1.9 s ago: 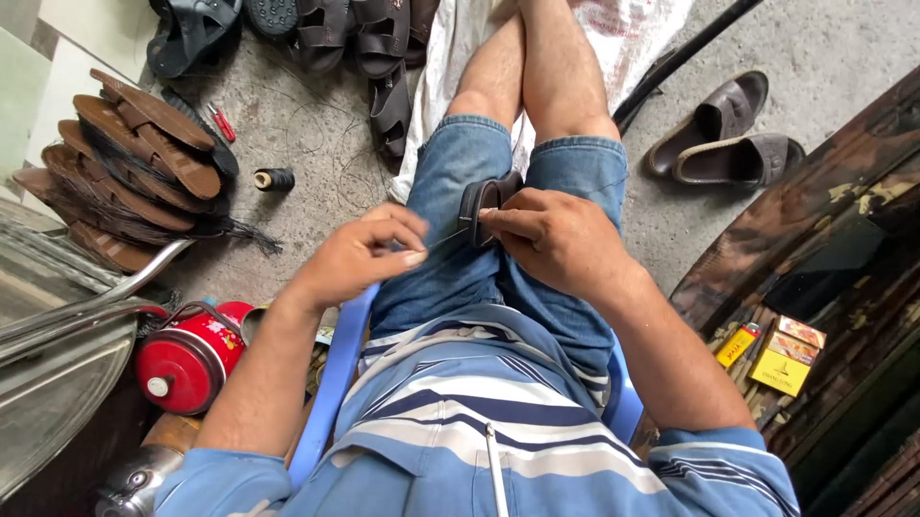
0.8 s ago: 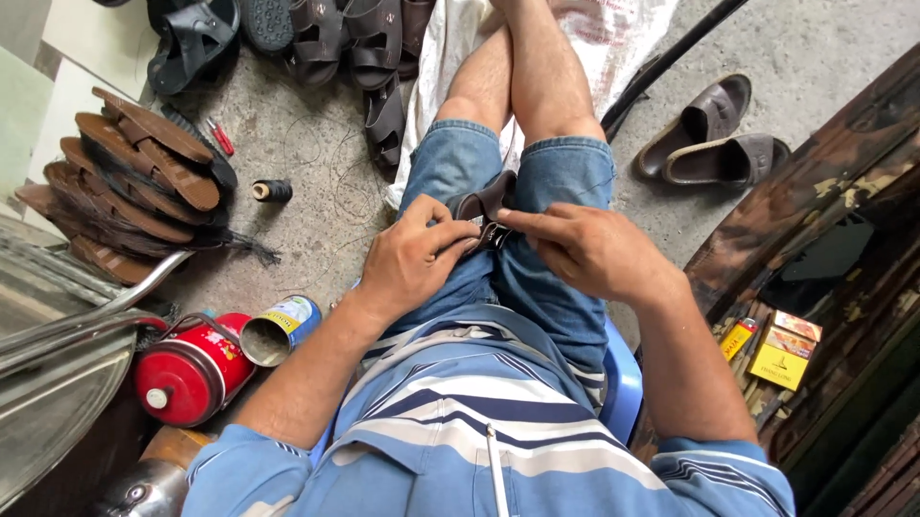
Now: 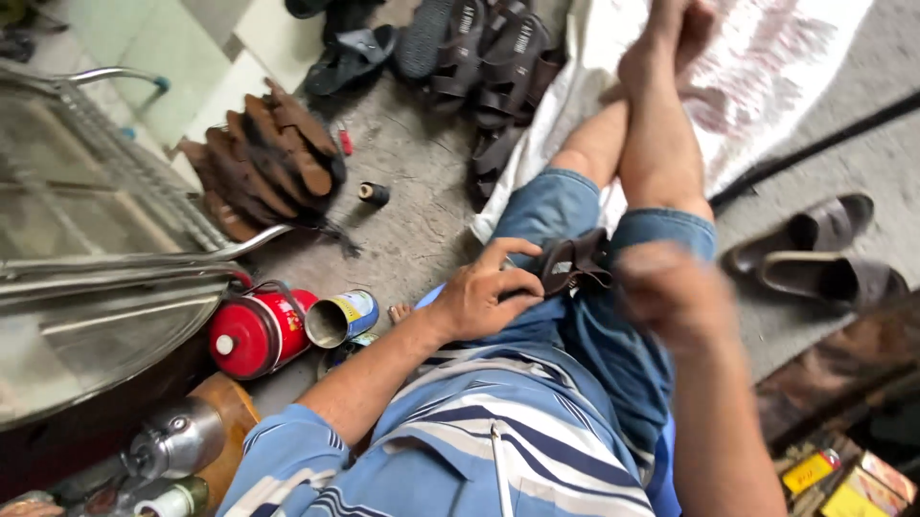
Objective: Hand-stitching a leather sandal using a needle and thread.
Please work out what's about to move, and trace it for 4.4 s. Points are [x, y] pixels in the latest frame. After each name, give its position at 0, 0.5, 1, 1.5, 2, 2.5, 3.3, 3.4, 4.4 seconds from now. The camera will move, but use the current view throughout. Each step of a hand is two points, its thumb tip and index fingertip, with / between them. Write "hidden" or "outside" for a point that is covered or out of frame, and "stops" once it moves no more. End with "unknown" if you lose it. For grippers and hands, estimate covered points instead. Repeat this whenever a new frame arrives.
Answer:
stitching awl needle: hidden hidden hidden hidden [587, 278] [577, 276] [551, 256] [552, 258] hidden
left hand: [537, 296]/[542, 290] [516, 277]/[527, 259] [487, 290]/[494, 302] [518, 275]/[536, 259] [486, 219]/[500, 184] [547, 272]/[565, 232] [551, 272]/[560, 223] [542, 271]/[550, 236] [524, 270]/[563, 255]
right hand: [612, 279]/[604, 280] [680, 269]/[671, 247] [562, 266]/[559, 253] [576, 269]/[575, 262] [594, 283]/[575, 264] [588, 278]/[562, 258] [575, 274]/[567, 263] [576, 273]/[566, 263] [598, 300]/[568, 268]

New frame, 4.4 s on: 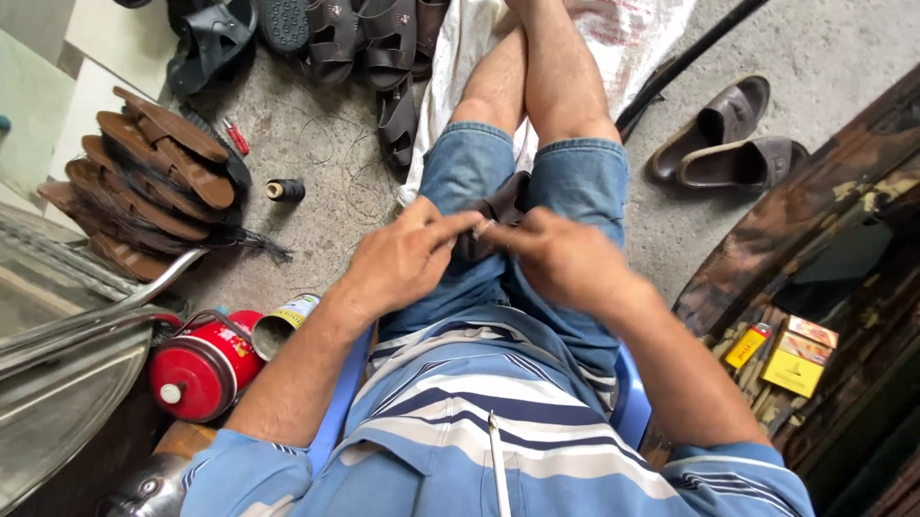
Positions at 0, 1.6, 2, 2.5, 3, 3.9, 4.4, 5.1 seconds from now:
stitching awl needle: hidden hidden hidden hidden [502, 237] [482, 231] [472, 229] hidden
left hand: [443, 246]/[479, 220] [456, 254]/[458, 231] [426, 267]/[440, 274] [431, 248]/[448, 227] [453, 235]/[463, 190] [469, 242]/[474, 198] [446, 251]/[451, 247] [483, 244]/[489, 219]
right hand: [525, 256]/[487, 232] [766, 160]/[801, 120] [486, 225]/[474, 215] [480, 226]/[475, 220] [508, 232]/[480, 218] [491, 233]/[475, 227] [496, 238]/[483, 226] [571, 232]/[529, 204]

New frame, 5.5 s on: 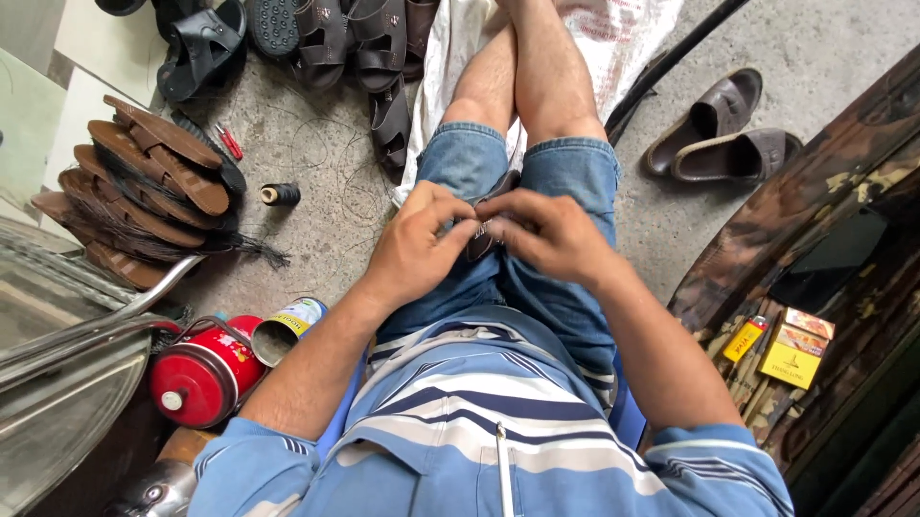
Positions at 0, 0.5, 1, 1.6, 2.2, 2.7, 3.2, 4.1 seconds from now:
dark brown leather sandal: [489, 215] [486, 216] [485, 220] [484, 220] [508, 173] [502, 175] [502, 169] [506, 164]
left hand: [474, 228]/[477, 219] [461, 256]/[467, 251] [433, 244]/[441, 217] [453, 265]/[448, 213] [486, 257]/[476, 187] [385, 197]/[376, 191] [479, 239]/[479, 190] [487, 239]/[489, 191]
right hand: [487, 240]/[478, 209] [519, 237]/[523, 236] [531, 228]/[523, 202] [494, 218]/[491, 216] [500, 240]/[495, 232] [535, 239]/[508, 208] [515, 227]/[488, 218] [507, 226]/[496, 221]

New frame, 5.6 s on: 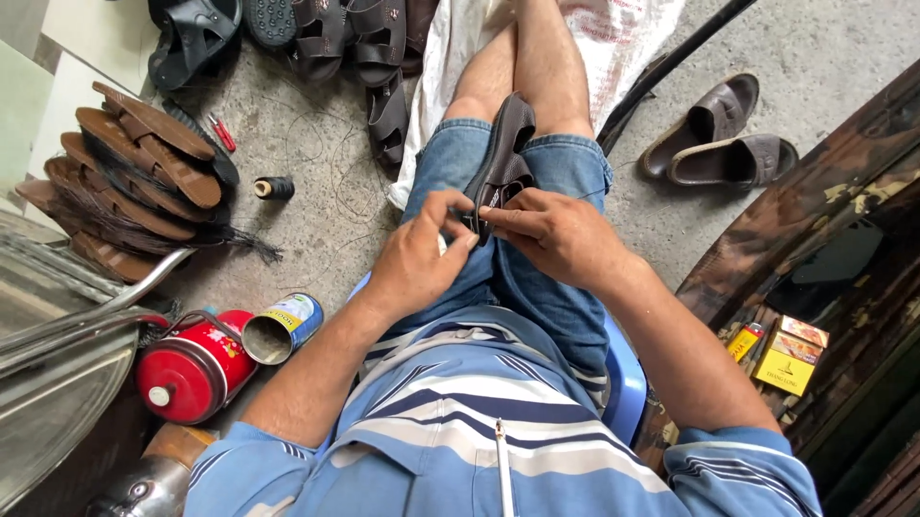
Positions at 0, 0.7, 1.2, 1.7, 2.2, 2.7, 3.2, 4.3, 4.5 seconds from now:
stitching awl needle: [469, 217] [531, 219] [523, 225] [533, 203] [532, 203] [532, 203] [537, 204] [554, 200] [537, 215]
white cigarette: [503, 470] [503, 470] [503, 470] [503, 470] [503, 470] [418, 427] [351, 315] [474, 462] [474, 462]
left hand: [466, 242]/[467, 204] [495, 227]/[498, 218] [486, 217]/[488, 206] [489, 217]/[490, 202] [277, 409]/[315, 400] [143, 386]/[200, 405] [335, 316]/[339, 312] [436, 334]/[461, 312] [489, 236]/[494, 202]
right hand: [504, 234]/[483, 218] [547, 240]/[522, 202] [524, 241]/[518, 200] [503, 206]/[498, 181] [553, 197]/[553, 177] [537, 190]/[539, 180] [543, 193]/[543, 181] [516, 213]/[519, 171] [503, 232]/[509, 177]

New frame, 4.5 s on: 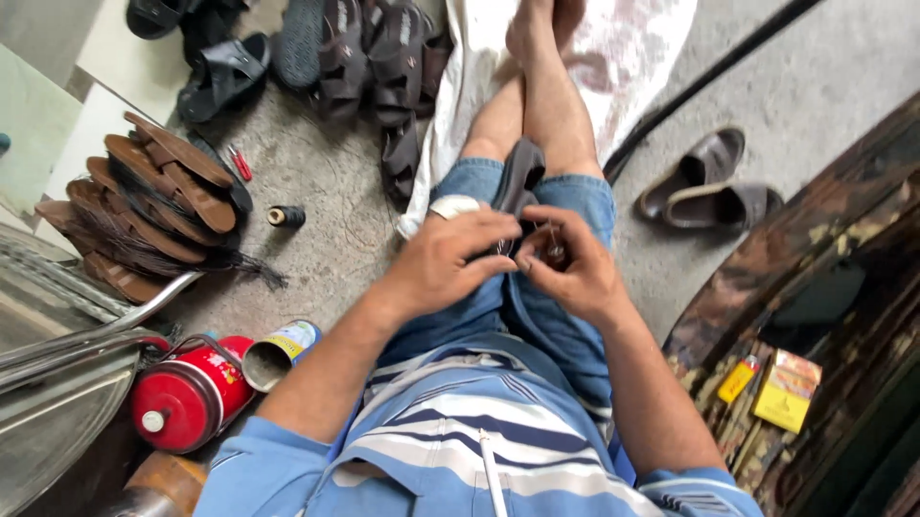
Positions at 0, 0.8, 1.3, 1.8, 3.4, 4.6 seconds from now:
dark brown leather sandal: [519, 184] [518, 190] [513, 192] [514, 188] [508, 205] [513, 205]
stitching awl needle: [553, 248] [552, 259] [553, 230] [543, 231] hidden [529, 259]
left hand: [514, 264]/[519, 233] [515, 247]/[517, 241] [504, 242]/[500, 233] [503, 244]/[500, 229] [458, 275]/[465, 251] [392, 226]/[385, 226]
right hand: [522, 263]/[529, 213] [554, 244]/[551, 230] [523, 231]/[516, 211] [507, 228]/[505, 217] [601, 231]/[590, 214] [537, 271]/[518, 247]

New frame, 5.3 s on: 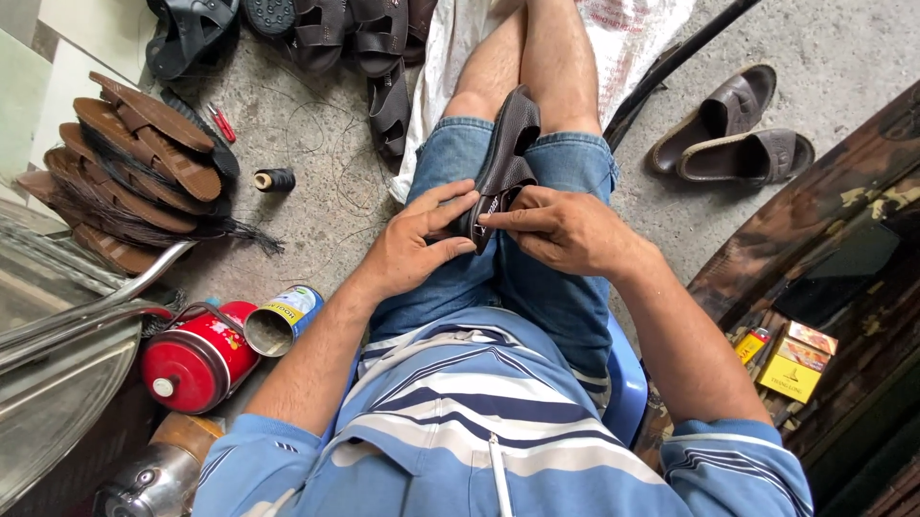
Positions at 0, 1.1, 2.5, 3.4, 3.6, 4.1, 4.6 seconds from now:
left hand: [474, 243]/[478, 190] [423, 281]/[430, 273] [472, 249]/[476, 241] [437, 265]/[450, 245] [433, 287]/[445, 285] [447, 256]/[459, 227] [411, 223]/[412, 196]
right hand: [517, 233]/[480, 217] [502, 254]/[483, 245] [482, 262]/[484, 259] [546, 239]/[533, 210] [492, 237]/[486, 232] [484, 228]/[479, 221] [511, 249]/[492, 225]

